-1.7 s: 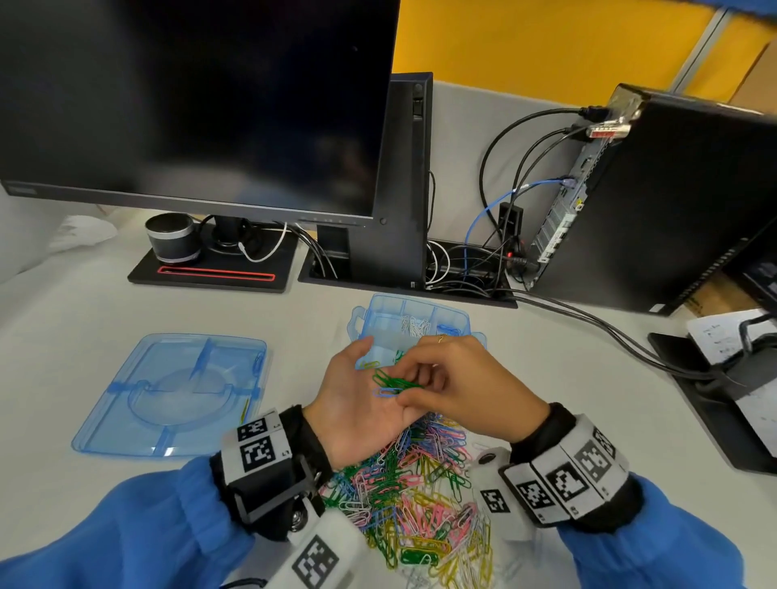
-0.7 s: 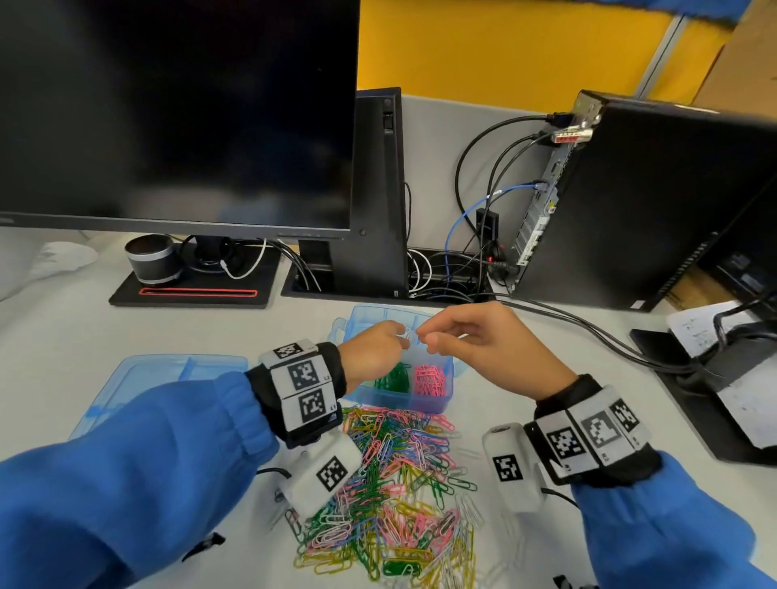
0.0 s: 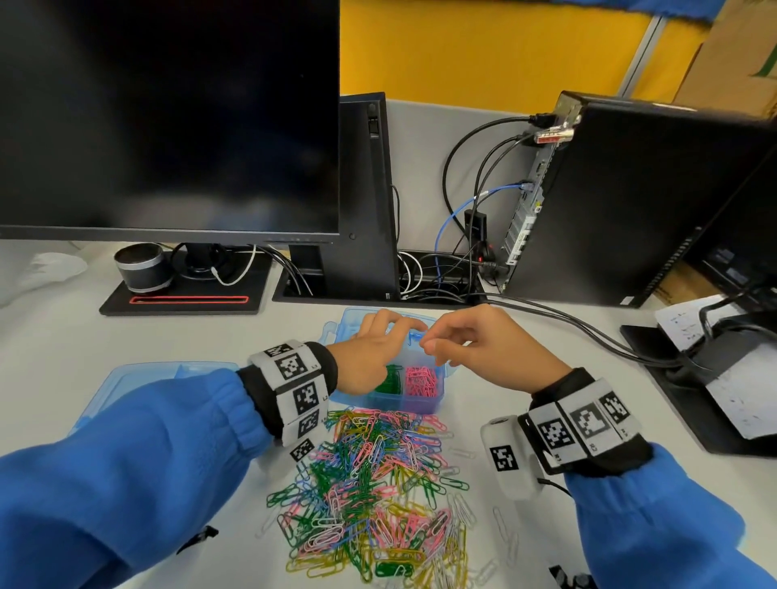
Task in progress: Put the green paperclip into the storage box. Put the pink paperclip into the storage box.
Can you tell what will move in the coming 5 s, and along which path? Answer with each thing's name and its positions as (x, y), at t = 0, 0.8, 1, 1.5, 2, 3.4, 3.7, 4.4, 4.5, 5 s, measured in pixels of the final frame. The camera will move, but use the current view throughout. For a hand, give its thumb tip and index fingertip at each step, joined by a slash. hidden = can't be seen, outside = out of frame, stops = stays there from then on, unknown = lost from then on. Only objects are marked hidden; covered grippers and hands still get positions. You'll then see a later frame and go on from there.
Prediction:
left hand: (369, 364)/(423, 328) (384, 360)/(386, 293) (342, 341)/(368, 305) (353, 441)/(363, 448) outside (338, 470)/(361, 426) (332, 427)/(341, 436) (372, 507)/(365, 520) (370, 508)/(378, 504) (407, 571)/(428, 472)
right hand: (426, 343)/(424, 348) (398, 331)/(397, 335) (431, 320)/(425, 330) (426, 458)/(428, 439) outside (493, 561)/(489, 521) (433, 484)/(432, 469) (562, 425)/(556, 416) (569, 416)/(561, 410) (519, 371)/(515, 375)

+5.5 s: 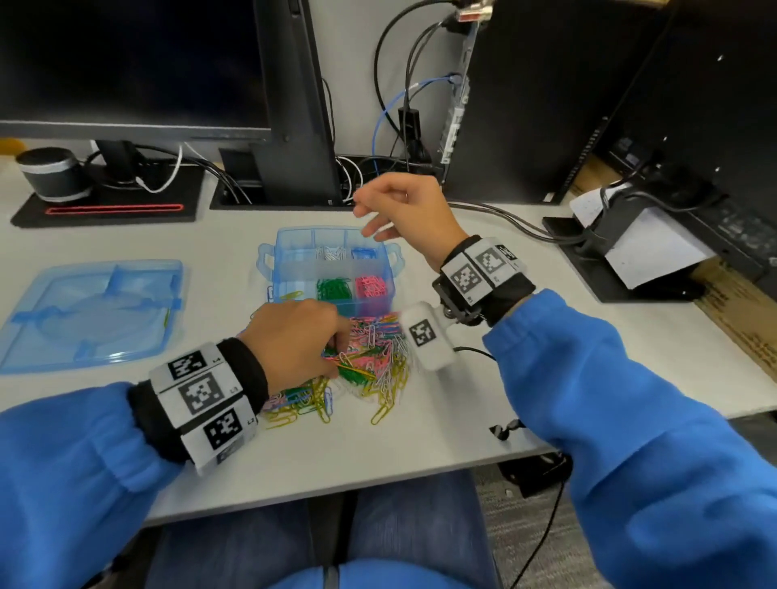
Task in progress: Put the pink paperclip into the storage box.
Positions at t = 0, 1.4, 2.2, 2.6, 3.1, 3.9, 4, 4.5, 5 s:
bunch of green paperclips: hidden (349, 311) (342, 289) (335, 288) (343, 264) (351, 247) (348, 250) (341, 261) hidden
yellow paperclip: hidden hidden hidden hidden (319, 253) (301, 270) (293, 288) hidden hidden
bunch of mostly pink paperclips: hidden (316, 308) (298, 304) (287, 259) (266, 232) (272, 242) (269, 245) (286, 259) (302, 273)
left hand: (346, 366)/(349, 346) (306, 315)/(304, 315) (316, 273)/(317, 299) (314, 259)/(290, 279) (307, 243)/(293, 256) (297, 258)/(281, 270) (296, 274)/(277, 278) (292, 231)/(310, 265) (288, 221)/(339, 249)
right hand: (362, 196)/(358, 201) (335, 304)/(327, 310) (335, 275)/(323, 287) (339, 281)/(326, 286) (342, 257)/(336, 261) (357, 242)/(348, 247) (354, 248)/(345, 250) (342, 242)/(335, 249) (314, 263)/(297, 246)

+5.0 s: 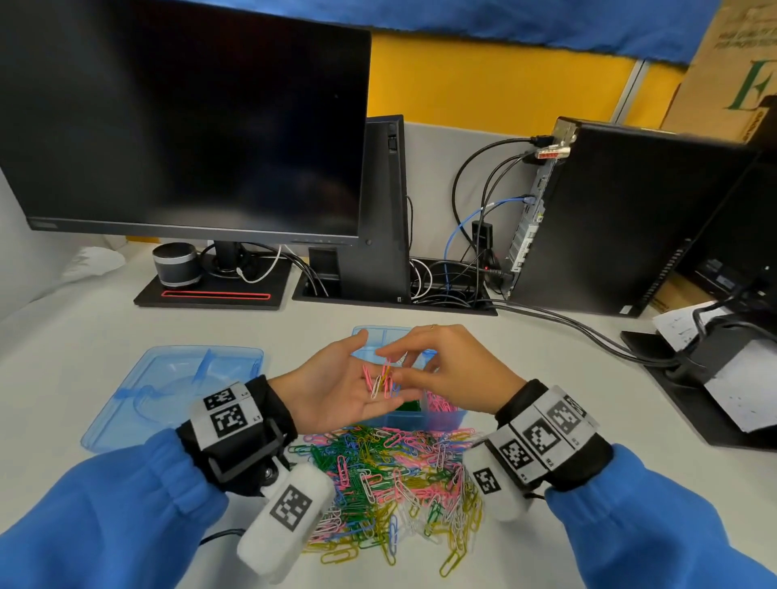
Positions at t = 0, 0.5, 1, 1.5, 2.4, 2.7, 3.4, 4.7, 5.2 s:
left hand: (371, 329)/(416, 359) (378, 338)/(419, 382) (378, 336)/(418, 380) (382, 343)/(423, 385) (370, 332)/(418, 373) (367, 331)/(408, 378) (368, 333)/(422, 372) (366, 316)/(385, 331) (362, 318)/(382, 334)
right hand: (392, 374)/(377, 354) (410, 359)/(411, 360) (396, 385)/(387, 367) (400, 399)/(394, 393) (404, 388)/(398, 382) (433, 344)/(426, 339) (370, 395)/(368, 384) (412, 337)/(409, 339) (409, 335)/(405, 331)

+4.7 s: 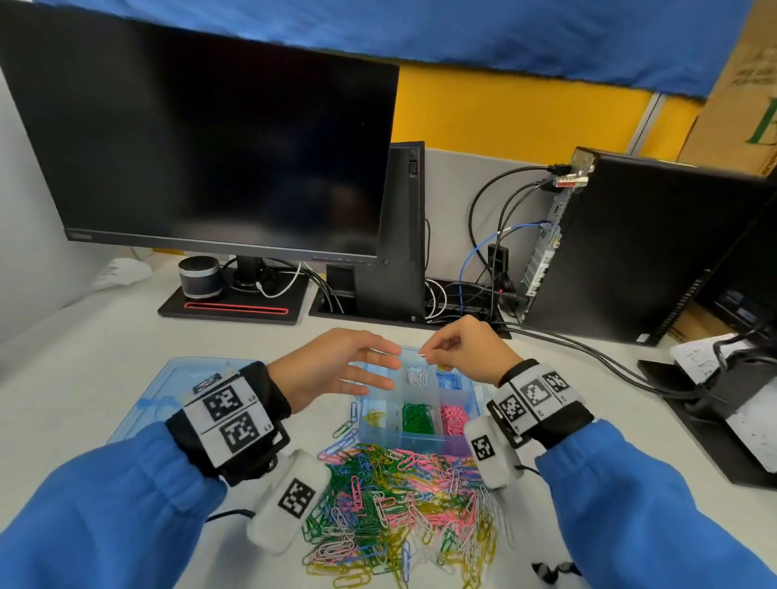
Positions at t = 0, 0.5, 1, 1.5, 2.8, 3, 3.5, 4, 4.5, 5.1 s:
bunch of green paperclips: hidden hidden hidden hidden hidden hidden hidden hidden (398, 440) (417, 426)
left hand: (386, 337)/(403, 352) (381, 339)/(400, 355) (379, 339)/(391, 353) (380, 342)/(392, 355) (356, 383)/(346, 388) (346, 429)/(345, 401) (359, 493)/(358, 457) (345, 487)/(338, 472) (403, 432)/(388, 436) (394, 428)/(400, 424)
right hand: (428, 359)/(425, 360) (424, 356)/(421, 352) (412, 366)/(408, 368) (398, 424)/(405, 414) (441, 392)/(440, 396) (470, 448)/(464, 441) (415, 526)/(419, 492) (369, 502)/(358, 476) (397, 456)/(396, 432) (413, 423)/(410, 412)

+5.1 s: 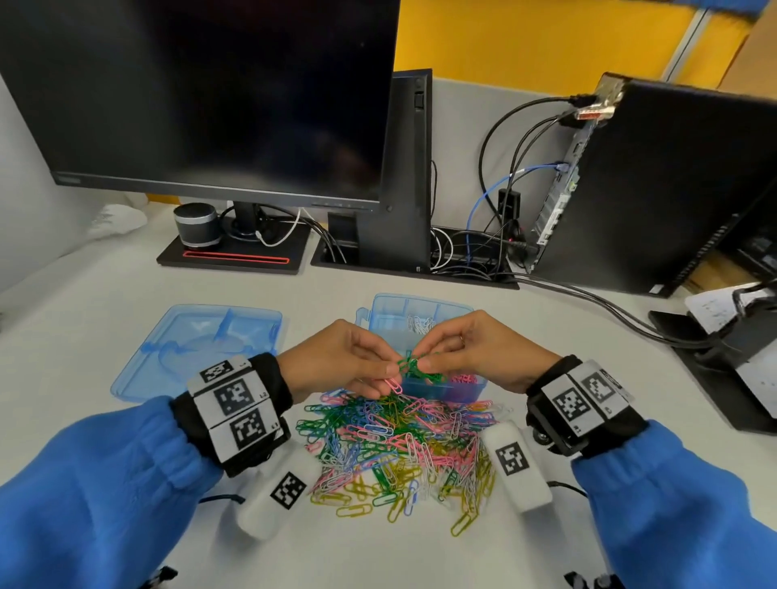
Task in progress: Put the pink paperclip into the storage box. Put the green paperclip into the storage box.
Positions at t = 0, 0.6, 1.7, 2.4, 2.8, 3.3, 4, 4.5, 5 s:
pink paperclip: (395, 385) (393, 379) (386, 359) (390, 362) (392, 354) (399, 341) hidden hidden hidden
left hand: (396, 371)/(401, 368) (400, 361)/(402, 366) (389, 340)/(394, 347) (396, 342)/(395, 347) (390, 340)/(394, 336) (395, 332)/(401, 329) (427, 326)/(442, 328) (342, 421)/(346, 384) (371, 420)/(381, 401)
right hand: (415, 367)/(412, 357) (410, 368)/(411, 346) (404, 347)/(401, 334) (402, 338)/(398, 329) (418, 325)/(415, 331) (404, 346)/(412, 337) (497, 356)/(488, 359) (407, 430)/(402, 401) (394, 424)/(395, 399)

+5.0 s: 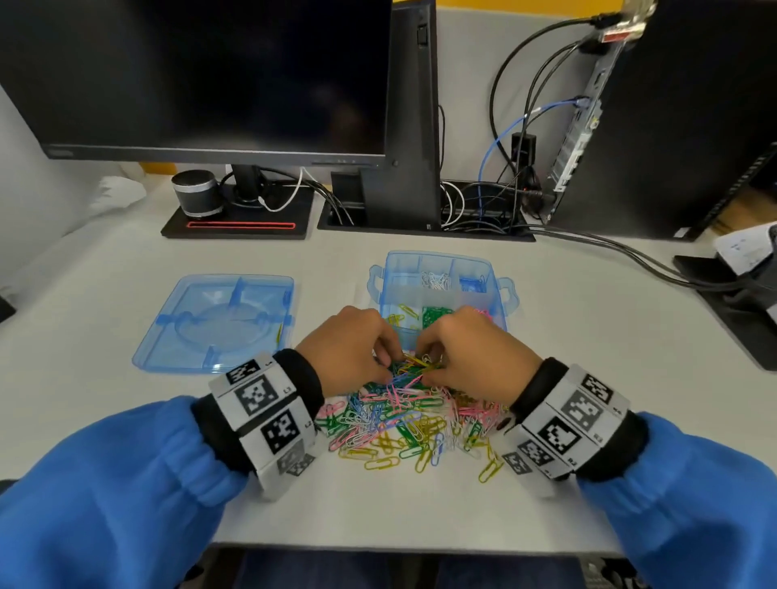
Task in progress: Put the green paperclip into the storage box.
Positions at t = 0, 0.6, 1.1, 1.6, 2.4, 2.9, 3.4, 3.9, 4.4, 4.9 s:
bunch of mixed yellow and green paperclips: hidden (428, 311) (406, 328) (407, 324) (414, 327) (410, 326) (406, 330) (410, 342) (413, 342) (404, 331)
green paperclip: hidden hidden hidden hidden (428, 279) (443, 269) hidden hidden hidden hidden
yellow paperclip: hidden hidden hidden hidden hidden hidden (428, 300) (458, 255) hidden hidden
left hand: (392, 378)/(401, 359) (407, 282)/(450, 331) (418, 306)/(457, 308) (398, 284)/(442, 305) (403, 299)/(451, 315) (422, 300)/(438, 311) (425, 298)/(436, 304) (425, 326)/(442, 324) (403, 308)/(442, 327) (381, 282)/(436, 313)
right hand: (415, 380)/(415, 356) (433, 315)/(428, 304) (418, 315)/(404, 308) (417, 334)/(409, 311) (431, 286)/(430, 286) (444, 272)/(445, 277) (422, 308)/(417, 292) (472, 243)/(470, 248) (436, 276)/(426, 273) (412, 329)/(409, 318)

